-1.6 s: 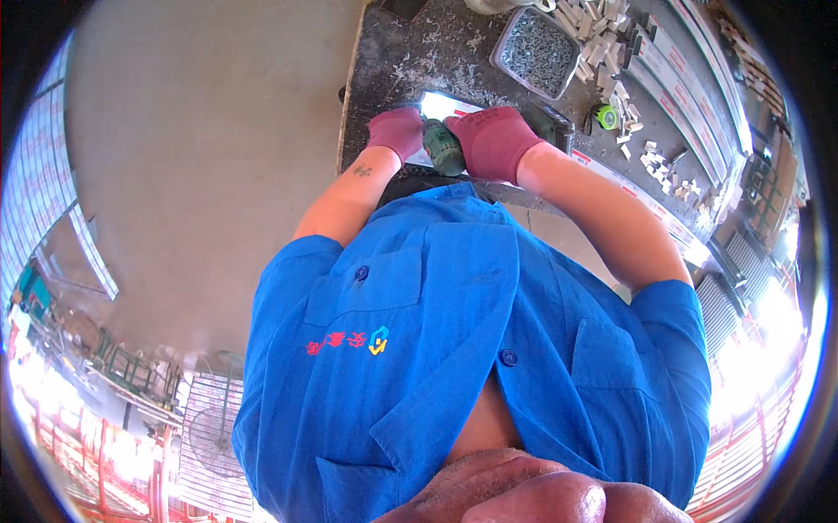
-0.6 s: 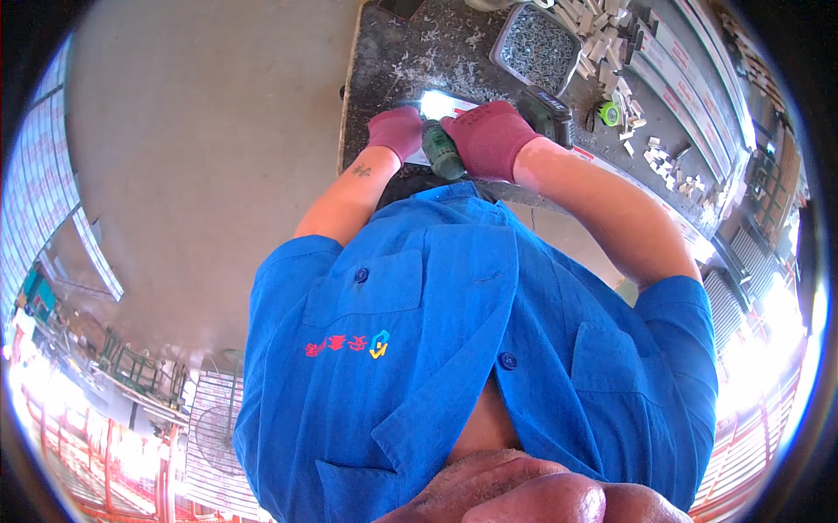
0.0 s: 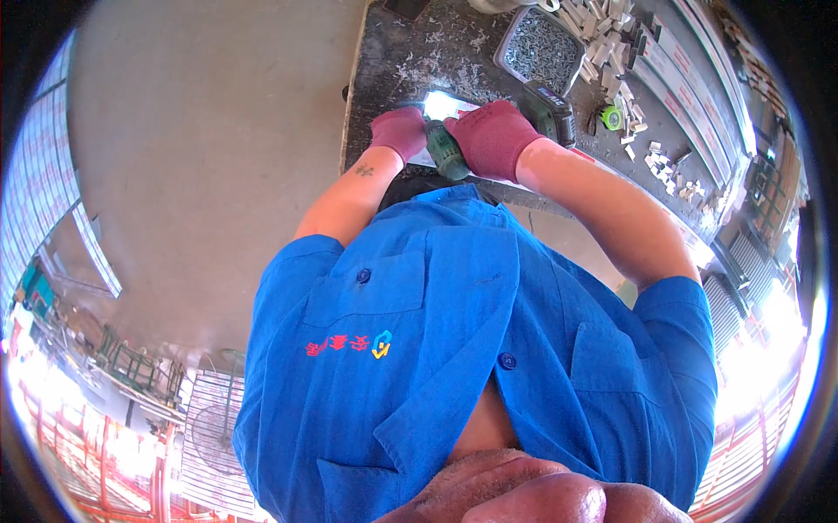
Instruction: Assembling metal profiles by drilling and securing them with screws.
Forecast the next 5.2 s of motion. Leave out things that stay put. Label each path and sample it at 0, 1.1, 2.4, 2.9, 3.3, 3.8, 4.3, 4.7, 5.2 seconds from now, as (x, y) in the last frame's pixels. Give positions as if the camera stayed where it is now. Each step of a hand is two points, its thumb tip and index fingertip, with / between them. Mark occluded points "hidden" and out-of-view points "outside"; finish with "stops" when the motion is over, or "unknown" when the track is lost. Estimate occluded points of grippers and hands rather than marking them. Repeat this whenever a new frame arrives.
green cordless drill: (450, 148) (609, 177) (608, 159) (612, 154) (614, 159) (611, 160) (609, 161) (602, 158) (603, 153)
small metal connector bracket: hidden hidden (609, 49) (423, 84) (404, 138) (409, 141) (419, 152) hidden hidden
left hand: (429, 126)/(415, 127) (418, 133)/(397, 120) (584, 57)/(585, 45) (414, 103)/(402, 94) (397, 142)/(375, 133) (412, 152)/(389, 142) (496, 85)/(494, 55) (514, 58)/(516, 35) (532, 40)/(528, 35)
right hand: (467, 144)/(462, 130) (606, 189)/(613, 169) (611, 173)/(610, 164) (612, 168)/(609, 169) (610, 170)/(609, 170) (609, 172)/(606, 168) stops

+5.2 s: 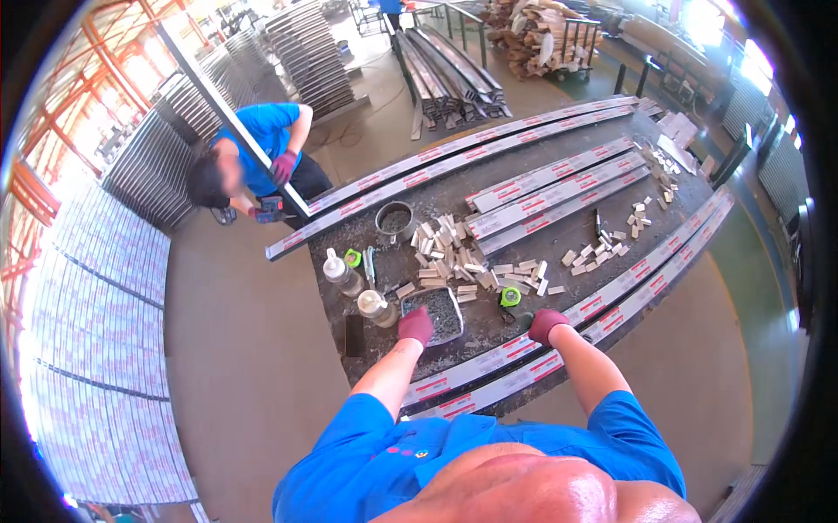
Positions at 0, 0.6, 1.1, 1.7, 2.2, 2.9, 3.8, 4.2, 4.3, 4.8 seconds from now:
small silver screws: hidden (421, 300) (418, 292) (433, 324) (444, 341) (450, 344) hidden hidden hidden hidden
left hand: (427, 315)/(427, 312) (429, 306)/(425, 298) (425, 294)/(419, 290) (437, 318)/(438, 317) (441, 333)/(447, 332) (446, 338)/(451, 340) (447, 343)/(453, 346) stops

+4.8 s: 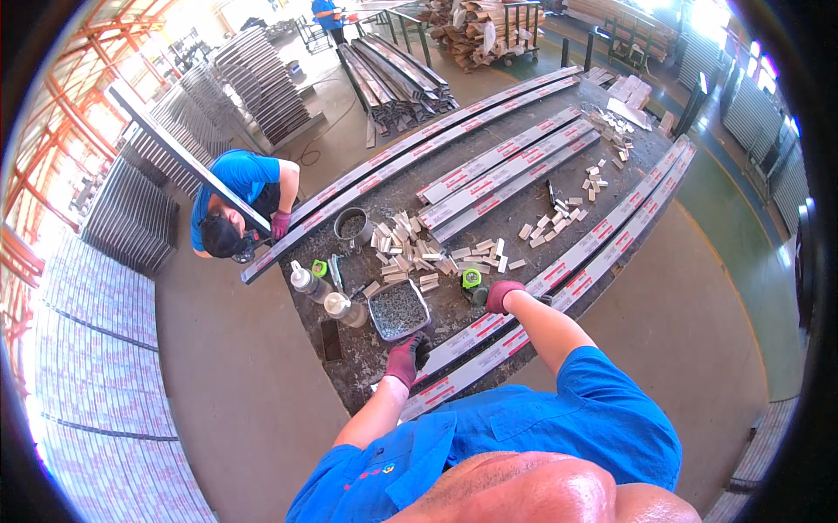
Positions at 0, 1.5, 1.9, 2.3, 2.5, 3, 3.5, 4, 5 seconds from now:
green cordless drill: (481, 295) (482, 295) (482, 296) (482, 296) (481, 295) (478, 296) (478, 296) (479, 298) (504, 306)
left hand: (418, 334)/(424, 338) (421, 335)/(428, 340) (422, 336)/(429, 342) (423, 338)/(428, 343) (422, 337)/(427, 342) (414, 336)/(420, 341) (419, 339)/(423, 340) (419, 340)/(425, 347) (403, 346)/(411, 347)
right hand: (493, 304)/(500, 305) (495, 305)/(501, 305) (496, 304)/(502, 304) (496, 304)/(502, 305) (496, 304)/(502, 306) (494, 305)/(498, 306) (495, 306)/(498, 306) (494, 306)/(498, 306) (503, 321)/(503, 310)

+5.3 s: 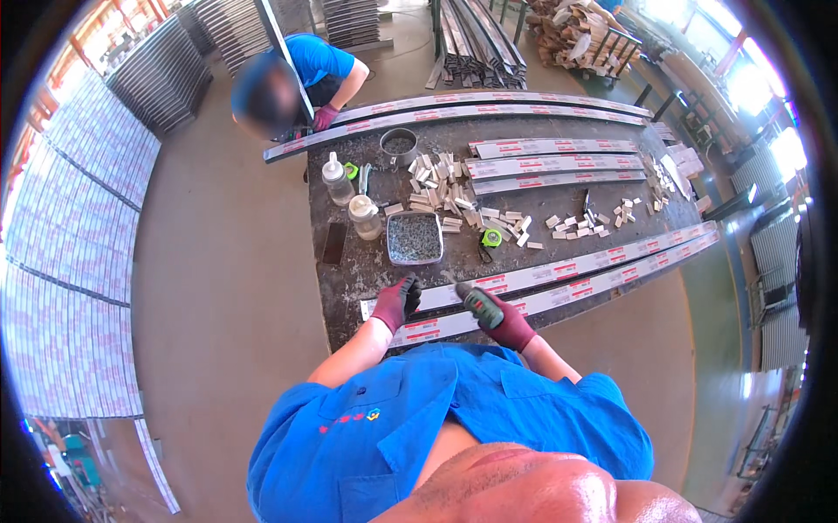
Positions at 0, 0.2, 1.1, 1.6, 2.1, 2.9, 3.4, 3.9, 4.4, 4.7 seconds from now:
green cordless drill: (482, 307) (464, 324) (455, 330) (454, 325) (414, 322) (401, 336) (398, 338) (396, 338) stops
small silver screws: (414, 280) (416, 283) (410, 300) hidden hidden hidden hidden hidden hidden hidden
left hand: (410, 274)/(414, 280) (408, 276)/(414, 283) (402, 291)/(411, 296) (402, 326)/(409, 326) (376, 346)/(362, 351) (378, 346)/(375, 350) stops
right hand: (479, 320)/(479, 287) (462, 339)/(457, 302) (450, 351)/(444, 311) (453, 345)/(447, 307) (422, 336)/(404, 310) (411, 346)/(391, 321) (407, 345)/(389, 323) (408, 347)/(389, 325) (405, 346)/(387, 324) (399, 347)/(383, 325)

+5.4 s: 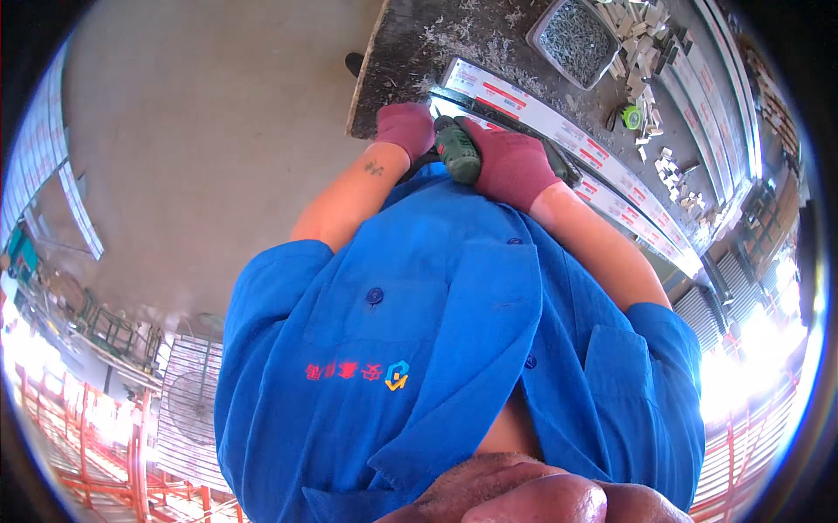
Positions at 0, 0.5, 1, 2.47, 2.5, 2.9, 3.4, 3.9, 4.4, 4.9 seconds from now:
green cordless drill: (458, 150) (457, 151) (457, 151) (460, 150) (460, 150) (458, 151) (460, 154) (484, 169) (498, 194) hidden
small silver screws: hidden hidden hidden hidden hidden hidden hidden hidden (406, 142) (423, 145)
left hand: (424, 124)/(421, 121) (425, 137)/(419, 126) (425, 128)/(421, 127) (427, 130)/(420, 129) (427, 130)/(420, 129) (429, 129)/(421, 128) (430, 129)/(422, 127) (431, 121)/(416, 116) (417, 147)/(423, 140) (423, 150)/(428, 145)
right hand: (471, 165)/(464, 121) (467, 159)/(464, 126) (468, 155)/(467, 128) (473, 154)/(469, 129) (473, 153)/(468, 128) (474, 153)/(466, 127) (475, 150)/(465, 125) (505, 180)/(484, 140) (503, 215)/(491, 169) unknown

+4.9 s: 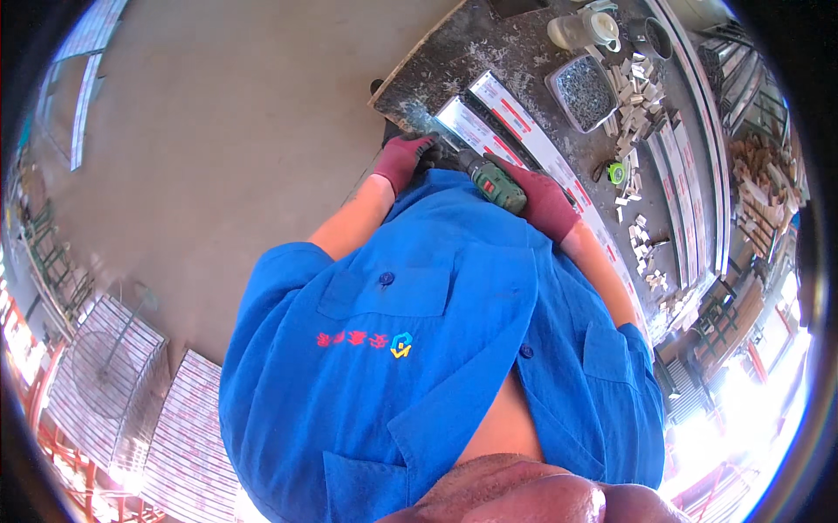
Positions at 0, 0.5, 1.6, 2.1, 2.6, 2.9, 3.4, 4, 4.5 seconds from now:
green cordless drill: hidden hidden (486, 161) (482, 153) (476, 153) (477, 151) (468, 154) (461, 154) (461, 156)
left hand: (432, 140)/(437, 140) (434, 133)/(443, 134) (437, 135)/(438, 143) (439, 133)/(421, 127) (443, 129)/(426, 123) (441, 127)/(433, 126) stops

